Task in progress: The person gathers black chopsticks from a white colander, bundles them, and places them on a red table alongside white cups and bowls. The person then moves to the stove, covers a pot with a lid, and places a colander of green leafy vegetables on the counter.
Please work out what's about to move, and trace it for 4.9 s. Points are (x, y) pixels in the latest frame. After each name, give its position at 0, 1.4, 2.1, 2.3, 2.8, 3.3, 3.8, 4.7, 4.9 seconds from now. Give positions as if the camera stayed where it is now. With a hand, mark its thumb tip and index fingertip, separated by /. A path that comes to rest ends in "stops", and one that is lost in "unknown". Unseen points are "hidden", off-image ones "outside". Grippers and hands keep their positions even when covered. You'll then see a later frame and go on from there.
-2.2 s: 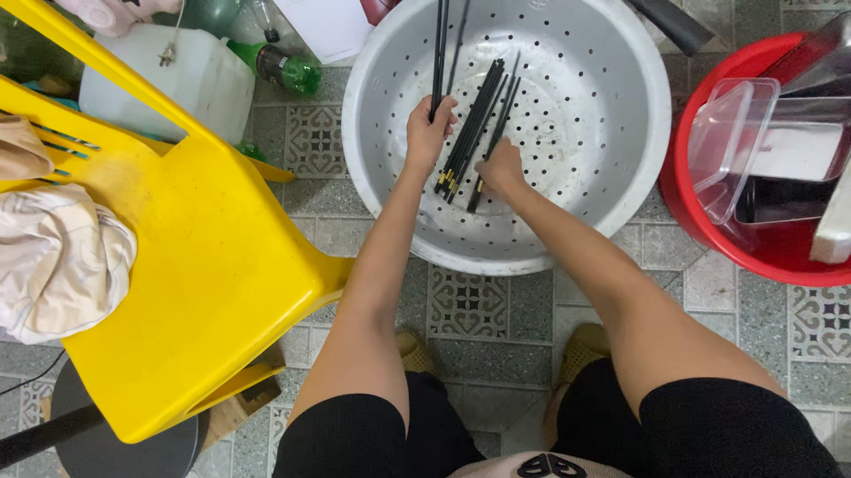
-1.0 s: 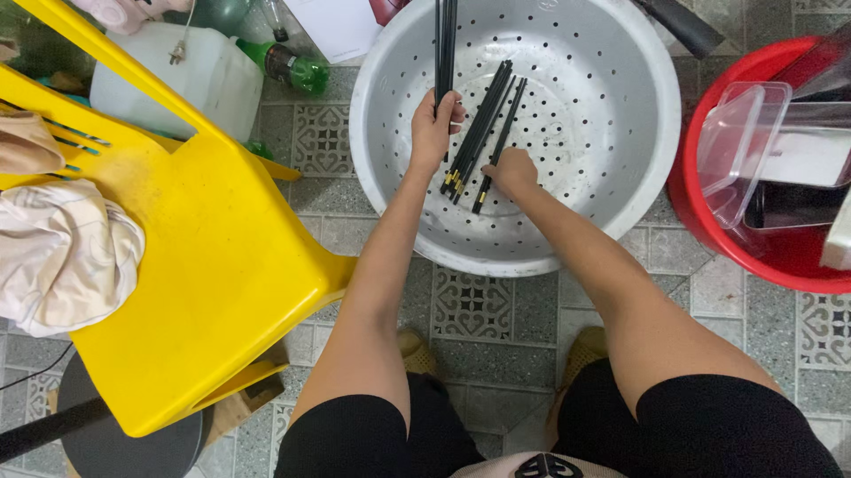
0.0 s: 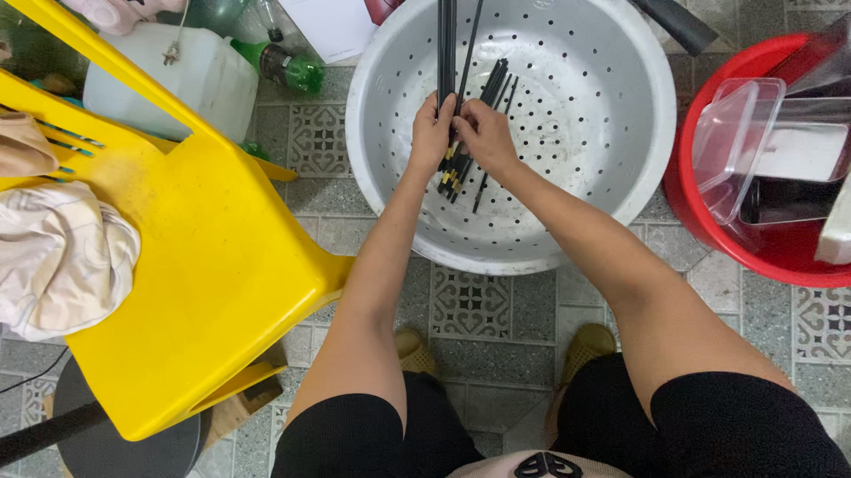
bundle of black chopsticks: (447, 73) (443, 69) (427, 73) (426, 74) (436, 69) (449, 68) (415, 74) (434, 72) (424, 72)
left hand: (452, 98)/(459, 106) (453, 98)/(459, 107) (439, 94)/(440, 110) (439, 96)/(441, 111) (447, 99)/(443, 113) (452, 100)/(445, 110) (430, 93)/(430, 102) (448, 98)/(446, 103) (439, 93)/(438, 101)
right hand: (455, 119)/(460, 122) (460, 107)/(461, 120) (458, 172)/(480, 175) (462, 174)/(481, 176) (468, 150)/(472, 161) (444, 135)/(445, 136) (462, 163)/(482, 165) (449, 129)/(452, 129) (444, 126)/(442, 134)

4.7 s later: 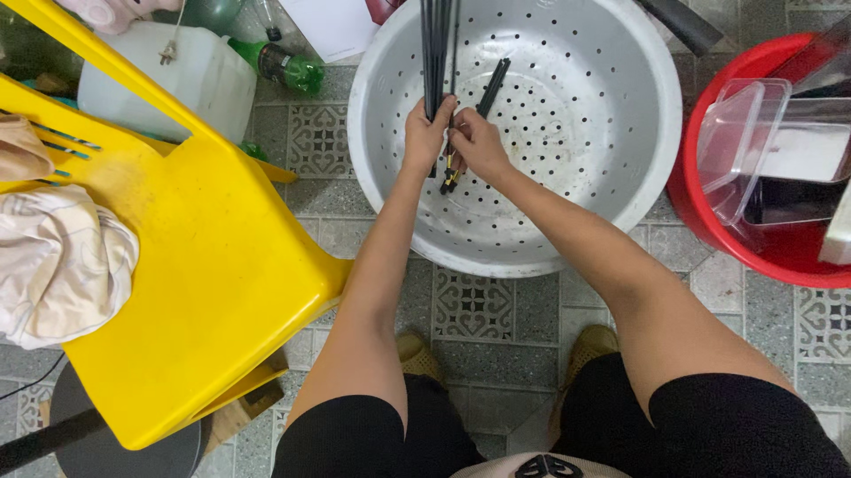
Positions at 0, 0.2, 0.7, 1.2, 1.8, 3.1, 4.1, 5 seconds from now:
bundle of black chopsticks: (436, 73) (426, 73) (415, 72) (425, 75) (434, 76) (434, 76) (443, 77) (433, 80)
left hand: (451, 100)/(449, 104) (442, 95)/(440, 103) (436, 93)/(431, 107) (445, 96)/(440, 110) (455, 96)/(455, 102) (454, 96)/(451, 105) (458, 98)/(457, 103) (456, 106)/(451, 96)
right hand: (452, 131)/(454, 130) (447, 128)/(444, 136) (447, 177)/(453, 166) (487, 170)/(502, 144) (464, 125)/(477, 105) (500, 167)/(512, 156) (467, 130)/(466, 108) (509, 161)/(515, 170)

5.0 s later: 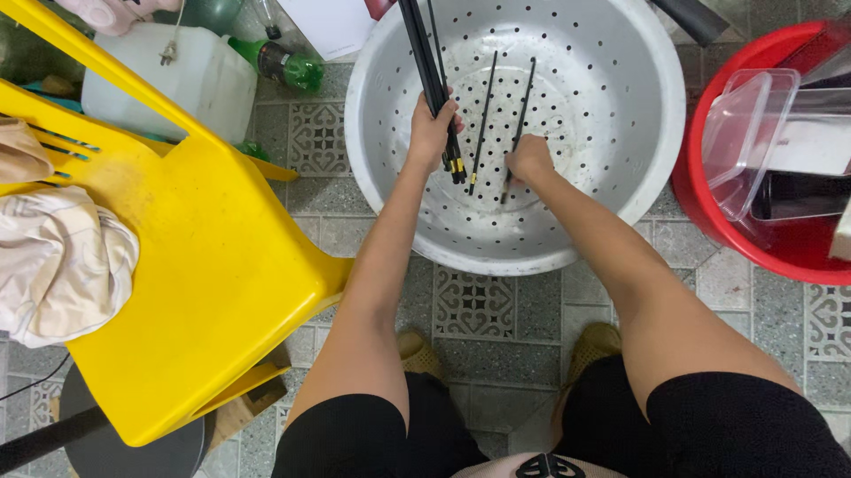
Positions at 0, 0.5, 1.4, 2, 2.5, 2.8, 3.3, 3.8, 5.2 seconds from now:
bundle of black chopsticks: (431, 77) (441, 79) (431, 52) (527, 21) outside outside (467, 6) outside hidden
left hand: (454, 103)/(449, 92) (458, 101)/(457, 93) (454, 92)/(449, 84) (545, 63)/(546, 57) outside outside (552, 56)/(535, 64) (668, 93)/(610, 129) unknown
right hand: (510, 158)/(516, 167) (460, 122)/(461, 128) (479, 173)/(485, 173) (545, 127)/(549, 126) (634, 32)/(603, 45) (571, 32)/(550, 16) (539, 87)/(515, 74) (600, 145)/(525, 138) unknown

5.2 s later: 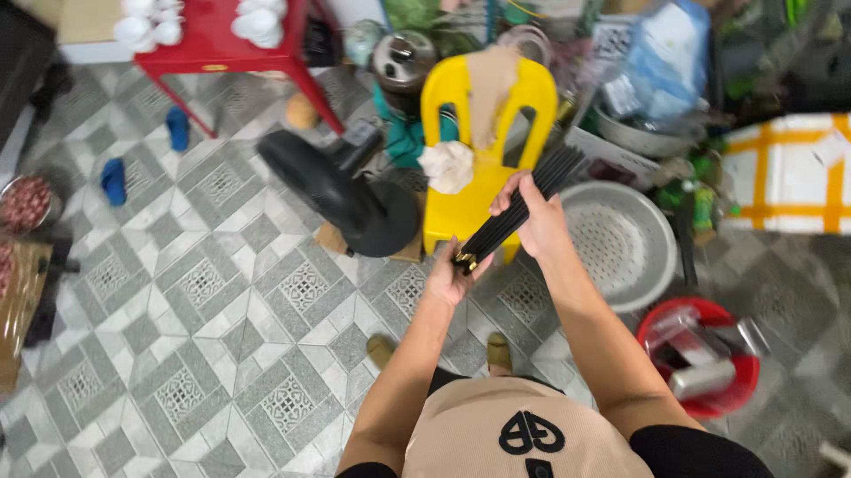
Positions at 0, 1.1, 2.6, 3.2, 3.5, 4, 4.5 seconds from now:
bundle of black chopsticks: (516, 212) (157, 181) outside outside outside outside outside
left hand: (454, 236)/(477, 237) (153, 240)/(178, 228) outside outside outside outside outside
right hand: (527, 178)/(510, 190) (122, 174)/(122, 179) outside outside outside outside outside

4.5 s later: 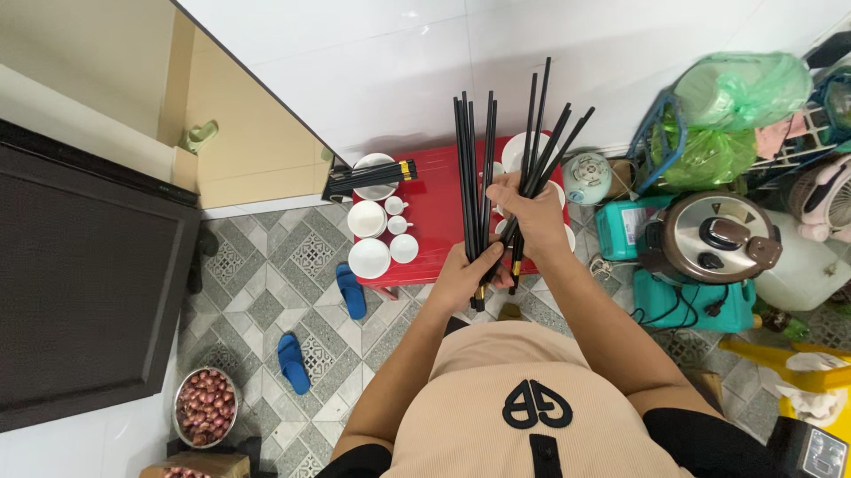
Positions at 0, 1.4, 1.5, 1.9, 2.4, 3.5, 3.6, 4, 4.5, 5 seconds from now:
bundle of black chopsticks: (503, 199) (455, 173) (457, 173) (465, 211) (458, 204) (444, 218) (447, 213) (452, 199) (445, 209) (486, 194)
left hand: (497, 244)/(511, 243) (444, 218)/(454, 231) (451, 223)/(457, 233) (467, 261)/(469, 270) (459, 189)/(453, 163) (459, 215)/(456, 211) (461, 210)/(457, 206) (466, 199)/(463, 196) (460, 205)/(455, 206) (465, 238)/(456, 208)
right hand: (491, 190)/(511, 202) (450, 162)/(452, 167) (455, 160)/(451, 171) (456, 204)/(461, 213) (449, 216)/(453, 215) (445, 231)/(445, 229) (451, 228)/(448, 225) (450, 220)/(448, 210) (447, 226)/(447, 219) (468, 212)/(470, 212)

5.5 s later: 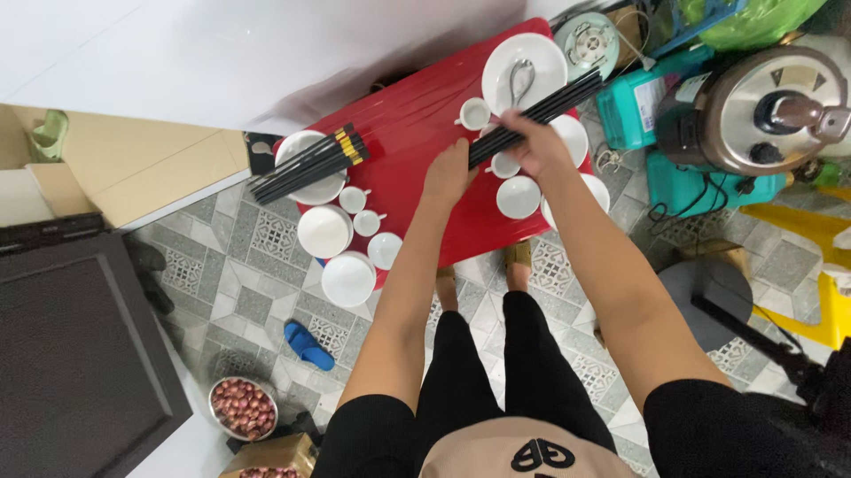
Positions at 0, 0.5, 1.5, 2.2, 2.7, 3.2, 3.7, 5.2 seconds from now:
bundle of black chopsticks: (529, 122) (532, 80) (530, 76) (532, 71) (531, 67) (521, 76) (521, 76) hidden
left hand: (473, 168)/(462, 152) (485, 115)/(473, 102) (479, 107)/(473, 81) (487, 122)/(476, 62) (486, 132)/(475, 63) (506, 204)/(507, 181) (505, 375)/(521, 359) outside
right hand: (511, 118)/(507, 114) (602, 39)/(595, 34) (596, 31)/(586, 33) (598, 30)/(587, 34) (620, 32)/(606, 34) (598, 206)/(600, 200) (546, 427)/(547, 416) outside

